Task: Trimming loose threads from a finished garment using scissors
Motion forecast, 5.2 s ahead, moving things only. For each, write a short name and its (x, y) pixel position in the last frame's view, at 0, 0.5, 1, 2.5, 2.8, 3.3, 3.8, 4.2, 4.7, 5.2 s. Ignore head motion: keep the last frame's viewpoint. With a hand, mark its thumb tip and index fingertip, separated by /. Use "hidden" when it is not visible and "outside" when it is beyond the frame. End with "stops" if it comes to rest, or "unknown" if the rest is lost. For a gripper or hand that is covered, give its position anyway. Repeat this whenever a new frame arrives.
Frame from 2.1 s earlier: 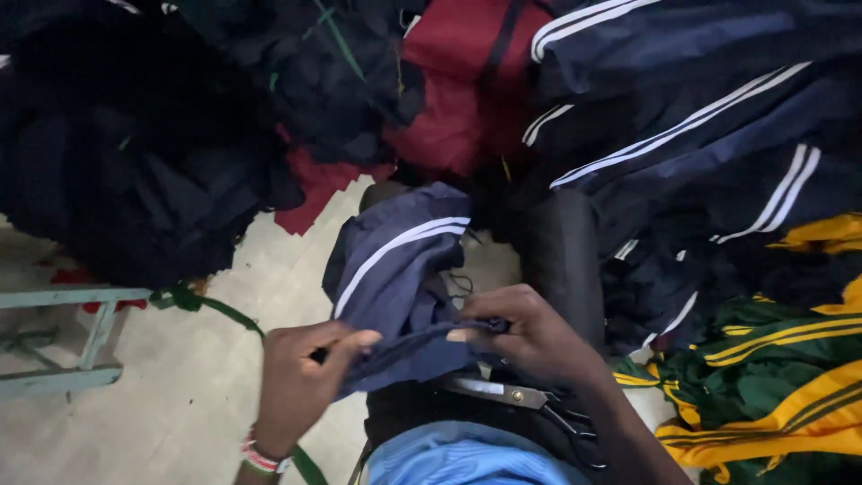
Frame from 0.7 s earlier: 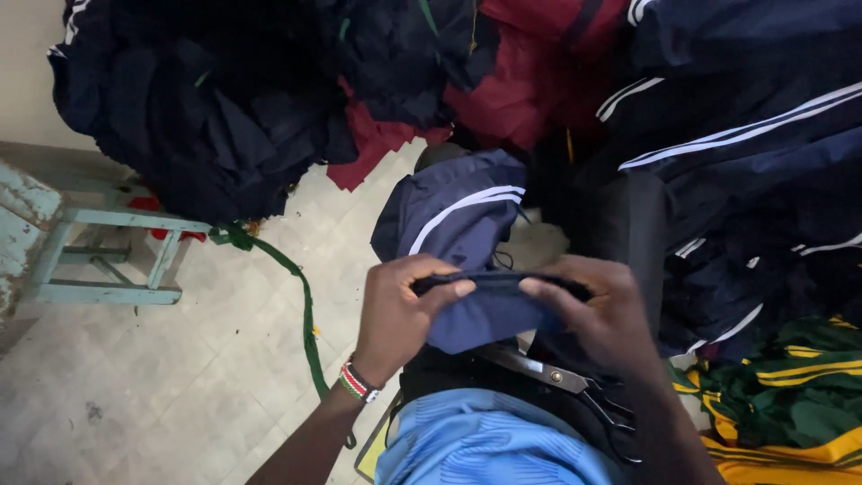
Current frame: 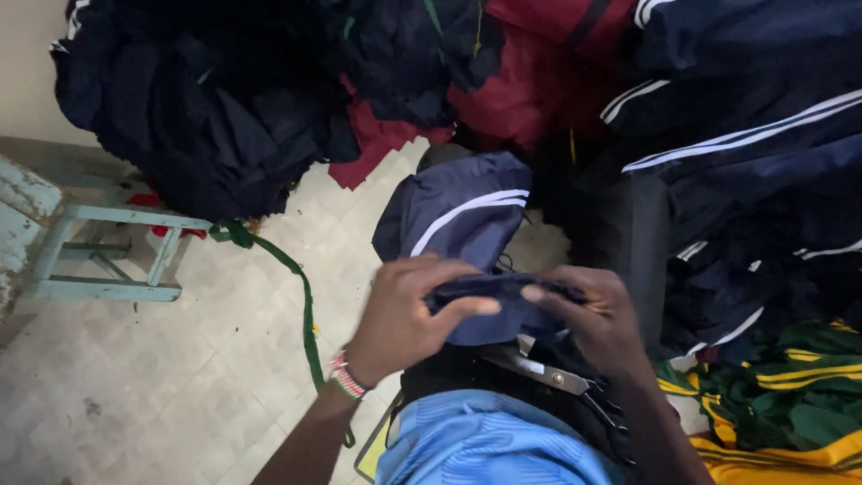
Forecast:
left hand: (495, 296)/(486, 277) (493, 281)/(474, 289) (491, 283)/(477, 294) (497, 282)/(505, 272) (494, 277)/(487, 267) (496, 289)/(466, 320) (498, 298)/(498, 284) (486, 291)/(469, 303) (452, 283)/(451, 295) (512, 303)/(494, 306)
right hand: (522, 300)/(524, 301) (517, 297)/(512, 285) (529, 285)/(521, 281) (536, 288)/(527, 276) (514, 291)/(506, 270) (504, 291)/(498, 289) (520, 296)/(511, 289) (532, 296)/(523, 284) (538, 306)/(537, 302) (511, 312)/(496, 308)

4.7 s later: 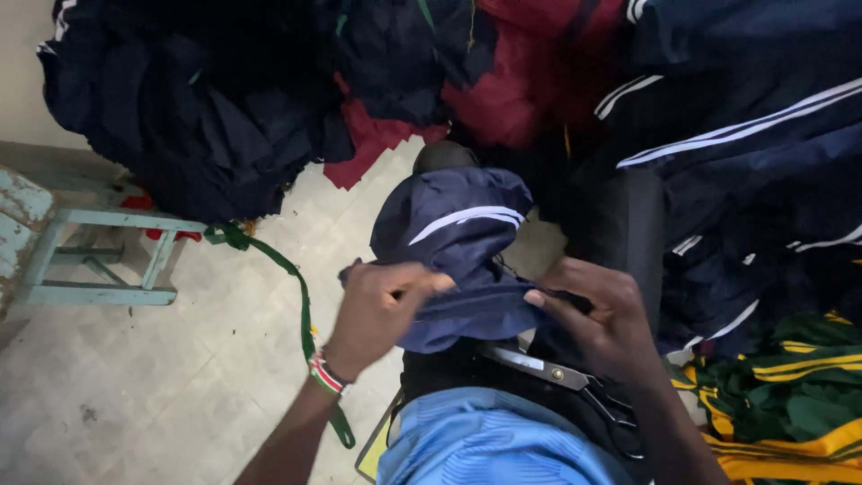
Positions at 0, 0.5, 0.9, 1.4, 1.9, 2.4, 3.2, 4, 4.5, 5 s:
navy garment with white stripes: (455, 259) (452, 248) (451, 246) (454, 247) (456, 244) (457, 246) (449, 254) (434, 245) (449, 250) (459, 262)
left hand: (447, 278)/(447, 289) (507, 296)/(489, 300) (503, 299)/(500, 277) (493, 281)/(481, 290) (497, 283)/(484, 293) (495, 282)/(475, 291) (425, 256)/(427, 291) (492, 309)/(469, 281) (492, 293)/(477, 302) (421, 270)/(409, 293)
right hand: (533, 299)/(533, 296) (506, 305)/(492, 302) (521, 291)/(510, 274) (510, 298)/(498, 276) (519, 311)/(512, 274) (521, 316)/(515, 273) (520, 316)/(489, 306) (516, 311)/(493, 290) (515, 306)/(506, 273) (518, 302)/(509, 275)

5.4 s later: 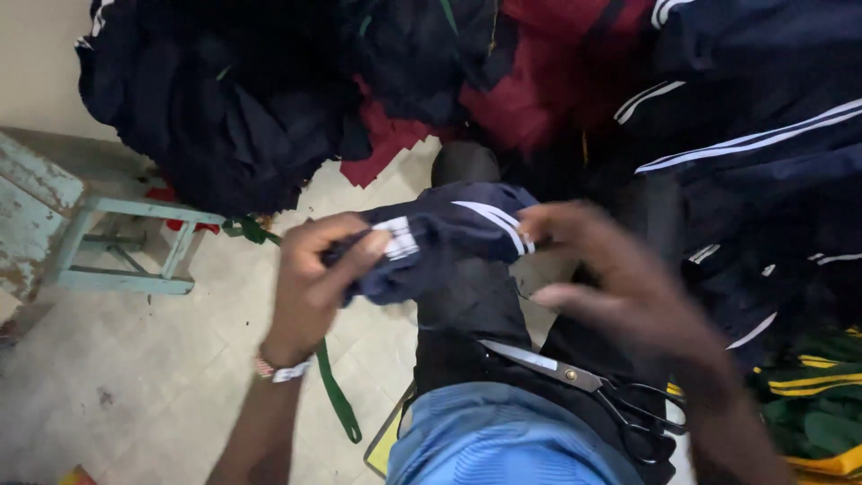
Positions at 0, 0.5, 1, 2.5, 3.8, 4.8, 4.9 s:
navy garment with white stripes: (438, 240) (475, 270) (474, 273) (475, 267) (473, 271) (481, 266) (473, 256)
left hand: (376, 236)/(365, 260) (413, 258)/(397, 282) (451, 287)/(464, 275) (495, 301)/(460, 317) (441, 255)/(460, 291) (508, 292)/(499, 285) (521, 298)/(517, 285)
right hand: (537, 295)/(527, 240) (567, 252)/(544, 249) (510, 302)/(514, 295) (508, 329)/(510, 298) (539, 311)/(541, 316) (543, 302)/(533, 300) (536, 301)/(527, 298)

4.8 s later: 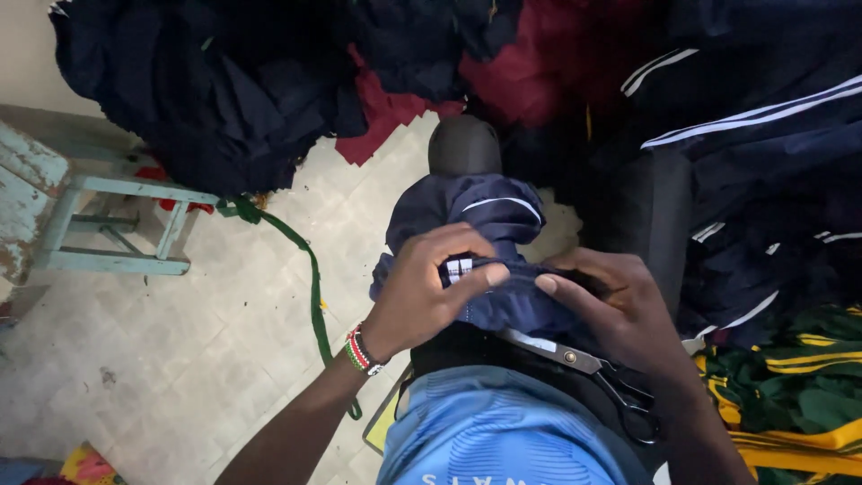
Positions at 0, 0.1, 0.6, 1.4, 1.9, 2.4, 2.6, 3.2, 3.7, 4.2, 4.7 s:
navy garment with white stripes: (482, 247) (474, 236) (483, 242) (477, 245) (482, 242) (482, 239) (485, 246) (482, 261) (493, 265) (479, 265) (526, 270)
left hand: (510, 275)/(501, 267) (524, 281)/(520, 267) (498, 267)/(486, 285) (519, 292)/(513, 284) (524, 283)/(515, 286) (521, 281)/(483, 298) (489, 257)/(468, 296) (476, 307)/(409, 305) (418, 276)/(429, 249) (366, 219)/(343, 252) (205, 200)/(224, 236)
right hand: (546, 284)/(535, 282) (539, 284)/(530, 280) (528, 289)/(516, 273) (551, 304)/(533, 286) (549, 285)/(533, 274) (533, 297)/(510, 298) (544, 304)/(519, 304) (585, 293)/(562, 284) (629, 285)/(616, 265) (618, 311)/(581, 275) (669, 274)/(654, 243)

